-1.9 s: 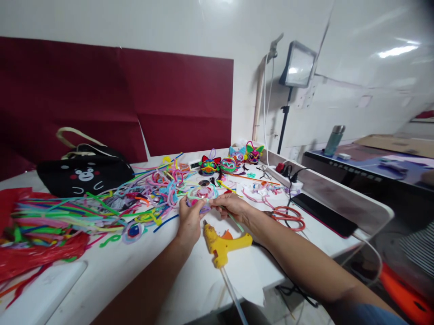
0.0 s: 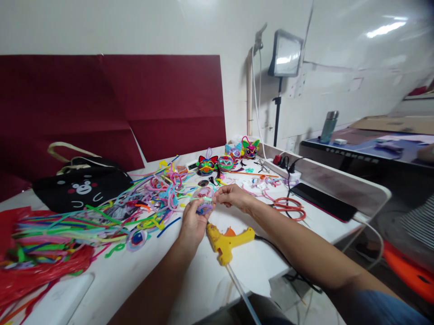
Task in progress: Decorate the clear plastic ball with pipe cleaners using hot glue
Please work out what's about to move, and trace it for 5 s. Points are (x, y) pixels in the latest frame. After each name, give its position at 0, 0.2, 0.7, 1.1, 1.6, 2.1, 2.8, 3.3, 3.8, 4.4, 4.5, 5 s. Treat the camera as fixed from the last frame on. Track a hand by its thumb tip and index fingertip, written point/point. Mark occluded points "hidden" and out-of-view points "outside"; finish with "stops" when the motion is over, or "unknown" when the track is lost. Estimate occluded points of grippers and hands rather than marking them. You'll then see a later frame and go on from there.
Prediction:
clear plastic ball with pipe cleaners: (205, 202) (205, 202) (206, 202) (206, 202) (206, 202) (207, 201) (209, 200) (210, 201) (215, 194) (216, 194) (216, 194) (211, 194)
left hand: (203, 199)/(199, 200) (203, 199)/(199, 201) (205, 200)/(200, 201) (206, 200)/(201, 201) (205, 200)/(200, 202) (206, 200)/(202, 200) (211, 200)/(204, 196) (214, 200)/(205, 194) (204, 197)/(205, 189) (215, 200)/(208, 194) (216, 201)/(208, 193) (214, 200)/(202, 194)
right hand: (212, 202)/(215, 200) (212, 202)/(217, 199) (215, 200)/(219, 198) (216, 199)/(220, 197) (218, 197)/(218, 198) (218, 197)/(216, 192) (221, 197)/(220, 188) (224, 200)/(221, 188) (230, 193)/(227, 182) (231, 194)/(227, 182) (231, 194)/(227, 182) (226, 191)/(228, 185)

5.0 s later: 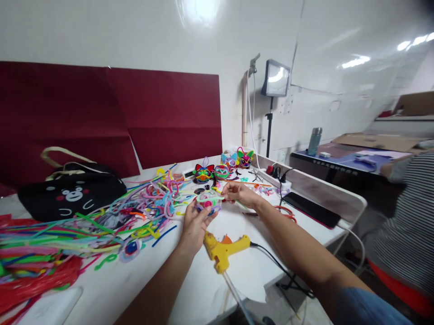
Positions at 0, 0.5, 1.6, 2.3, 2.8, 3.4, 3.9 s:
left hand: (212, 207)/(200, 201) (211, 207)/(202, 204) (211, 208)/(201, 203) (194, 203)/(193, 198) (200, 201)/(199, 196) (200, 199)/(205, 196) (204, 201)/(205, 200)
right hand: (224, 199)/(225, 193) (223, 197)/(223, 193) (220, 194)/(223, 193) (216, 205)/(215, 196) (217, 192)/(214, 192) (221, 190)/(216, 188) (218, 196)/(214, 193)

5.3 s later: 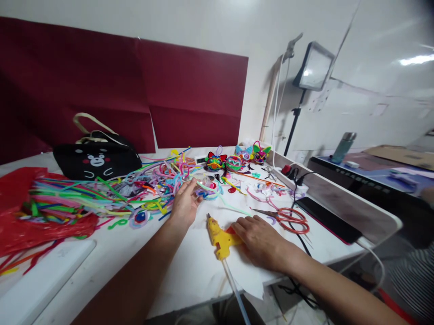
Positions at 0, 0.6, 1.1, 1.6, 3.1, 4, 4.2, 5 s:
clear plastic ball with pipe cleaners: (203, 184) (205, 185) (204, 185) (202, 188) (199, 185) (173, 168) (193, 160) (191, 156)
yellow hot glue gun: (222, 238) (221, 238) (227, 229) (225, 234) (232, 228) (232, 228) (233, 228) (230, 220)
white paper sheet: (235, 268) (235, 268) (235, 268) (235, 268) hidden (212, 226) stops
left hand: (198, 179)/(195, 180) (198, 180)/(195, 181) (197, 180)/(194, 181) (198, 181)/(196, 182) (192, 178)/(189, 180) (165, 163)/(165, 164) (183, 156)/(182, 157) (181, 153)/(181, 153)
right hand: (242, 244)/(233, 234) (236, 246)/(224, 229) (239, 238)/(228, 221) (229, 240)/(225, 231) unknown

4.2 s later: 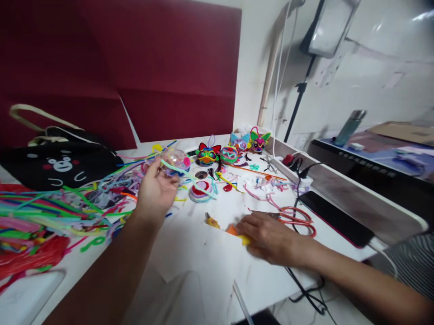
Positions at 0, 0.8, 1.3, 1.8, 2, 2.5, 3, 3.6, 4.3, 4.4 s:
clear plastic ball with pipe cleaners: (175, 162) (173, 157) (175, 156) (180, 162) (183, 167) (171, 168) (193, 165) (204, 168) stops
yellow hot glue gun: (231, 233) (226, 231) (206, 252) (213, 237) (214, 233) (211, 233) (219, 214) (223, 206) stops
left hand: (161, 159)/(160, 161) (158, 154)/(159, 155) (161, 153)/(160, 155) (169, 158)/(167, 158) (175, 164)/(175, 163) (158, 166)/(157, 165) (184, 159)/(182, 159) (196, 163)/(196, 162) (190, 161)/(195, 164) (190, 161)/(194, 163)
right hand: (252, 249)/(237, 234) (255, 226)/(236, 216) (233, 254)/(225, 243) (237, 232)/(230, 226) (233, 226)/(225, 222) (229, 238)/(214, 225) (236, 223)/(230, 202) (232, 219)/(230, 197) (233, 221)/(232, 201) (234, 221)/(232, 202)

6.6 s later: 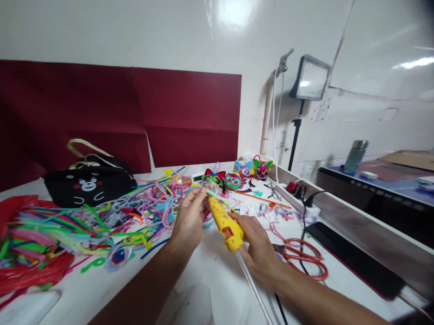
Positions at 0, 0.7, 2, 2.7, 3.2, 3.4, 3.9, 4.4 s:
clear plastic ball with pipe cleaners: (210, 194) (210, 194) (209, 194) (207, 193) (209, 195) (208, 194) (205, 193) (191, 188)
yellow hot glue gun: (227, 224) (228, 221) (228, 221) (229, 222) (229, 222) (229, 222) (227, 225) (219, 239)
left hand: (210, 189)/(205, 193) (209, 191)/(206, 192) (207, 190)/(202, 191) (206, 189)/(200, 191) (208, 190)/(204, 192) (206, 188)/(200, 190) (204, 187)/(198, 190) (185, 180)/(181, 181)
right hand: (234, 239)/(229, 217) (234, 236)/(230, 225) (233, 236)/(231, 230) (233, 235)/(232, 231) (233, 235)/(232, 230) (233, 236)/(231, 230) (233, 239)/(229, 226) (227, 249)/(222, 233)

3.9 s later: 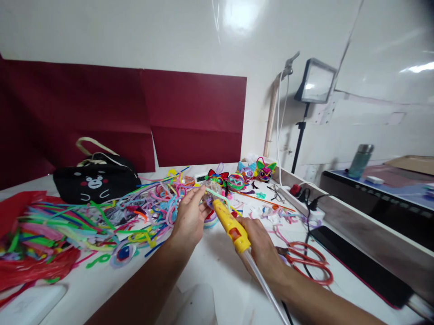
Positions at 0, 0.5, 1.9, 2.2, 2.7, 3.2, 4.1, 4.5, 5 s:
clear plastic ball with pipe cleaners: (210, 193) (196, 188) (229, 207) (229, 207) (229, 209) (228, 209) (229, 211) (229, 212) (232, 214)
yellow hot glue gun: (231, 226) (223, 238) (225, 269) stops
left hand: (209, 187)/(203, 189) (191, 180)/(187, 180) (228, 198)/(223, 199) (229, 199)/(223, 201) (229, 200)/(223, 203) (220, 200)/(220, 201) (233, 206)/(225, 206) (235, 207)/(226, 209) (236, 211)/(229, 210)
right hand: (237, 240)/(233, 227) (231, 249)/(227, 233) (247, 222)/(232, 208) (250, 222)/(232, 208) (248, 220)/(232, 210) (247, 221)/(232, 211) (245, 222)/(235, 215) (248, 220)/(235, 215) (243, 217)/(242, 215)

